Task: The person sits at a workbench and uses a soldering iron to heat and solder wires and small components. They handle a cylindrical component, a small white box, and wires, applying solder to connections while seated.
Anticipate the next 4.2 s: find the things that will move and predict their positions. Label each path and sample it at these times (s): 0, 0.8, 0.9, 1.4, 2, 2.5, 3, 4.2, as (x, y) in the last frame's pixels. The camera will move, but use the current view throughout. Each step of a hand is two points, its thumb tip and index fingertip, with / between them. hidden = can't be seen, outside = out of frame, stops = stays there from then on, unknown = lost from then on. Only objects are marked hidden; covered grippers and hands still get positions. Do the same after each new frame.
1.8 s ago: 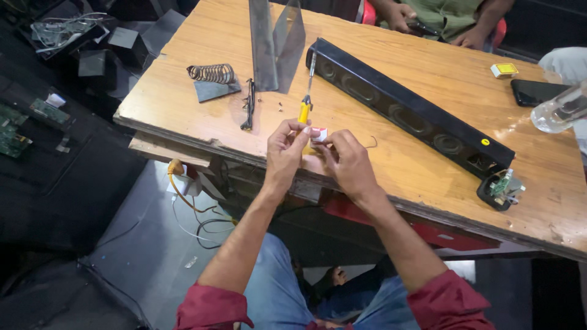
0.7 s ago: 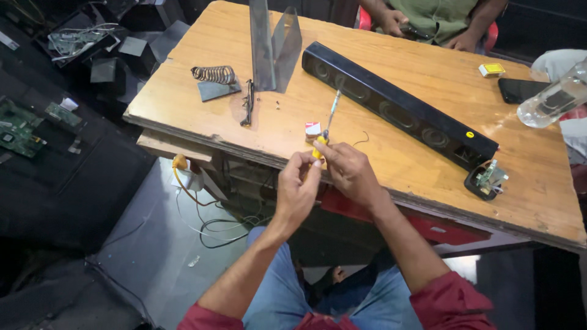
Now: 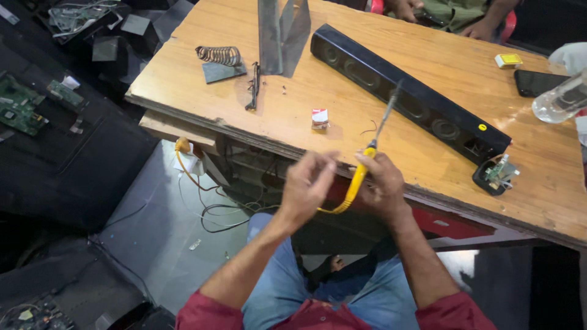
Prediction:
yellow soldering iron: (370, 152) (399, 148) (400, 152) (398, 161) (388, 164) (382, 159) (377, 156) (379, 152)
left hand: (331, 165)/(331, 165) (325, 139)/(325, 136) (325, 138)/(323, 136) (324, 137)/(321, 135) (318, 138)/(318, 135) (315, 133)/(315, 132) (316, 126)/(315, 126) (317, 121)/(317, 122)
right hand: (353, 172)/(358, 155) (401, 158)/(401, 145) (410, 160)/(406, 148) (409, 164)/(405, 157) (393, 168)/(391, 161) (387, 163)/(386, 156) (381, 158)/(381, 152) (383, 155)/(382, 148)

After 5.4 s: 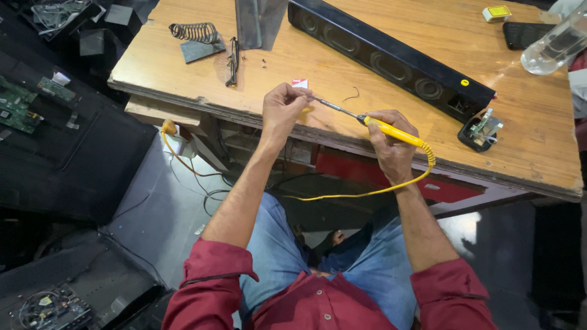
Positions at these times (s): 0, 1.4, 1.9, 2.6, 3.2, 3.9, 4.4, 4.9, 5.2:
yellow soldering iron: (367, 120) (365, 120) (410, 119) (423, 114) (410, 108) (259, 182) (187, 195) (200, 191) (209, 194)
short red wire: (312, 97) (311, 97) (310, 100) hidden hidden (331, 103) stops
left hand: (304, 96)/(304, 96) (304, 97)/(304, 98) (303, 97)/(303, 96) (314, 102)/(313, 99) (342, 101)/(337, 101) (267, 191)/(274, 191) (203, 197)/(202, 186) (210, 193)/(212, 183) (216, 198)/(223, 187)
right hand: (370, 123)/(369, 116) (370, 123)/(369, 117) (428, 108)/(409, 111) (441, 106)/(422, 108) (418, 115)/(417, 104) (269, 204)/(263, 179) (295, 200)/(287, 192) (326, 184)/(332, 181) (376, 177)/(385, 173)

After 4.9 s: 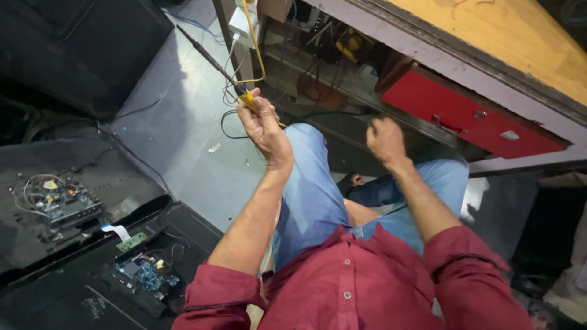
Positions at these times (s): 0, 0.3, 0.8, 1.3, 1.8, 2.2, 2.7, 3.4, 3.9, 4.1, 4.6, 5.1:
yellow soldering iron: (245, 95) (254, 101) (275, 112) (275, 141) (278, 120) (346, 12) (338, 11) (336, 24) (334, 33) stops
green-handled cutting pliers: hidden hidden hidden hidden hidden (353, 166) (357, 222) (447, 37) (433, 44) (429, 48) stops
left hand: (257, 99)/(258, 90) (264, 106)/(269, 97) (282, 116)/(291, 109) (262, 136)/(280, 149) (271, 117)/(280, 126) (345, 6)/(341, 20) (339, 15)/(334, 13) (333, 32)/(334, 13) (337, 39)/(338, 26) (338, 39)/(337, 29) stops
right hand: (366, 123)/(371, 122) (418, 126)/(429, 123) (368, 120)/(376, 120) (361, 70)/(369, 71) (330, 80)/(338, 68) (358, 160)/(359, 162) (365, 234)/(353, 228) (433, 54)/(445, 28) (423, 64)/(432, 34) (418, 68)/(429, 36) (415, 64)/(424, 33) (414, 65)/(423, 35)

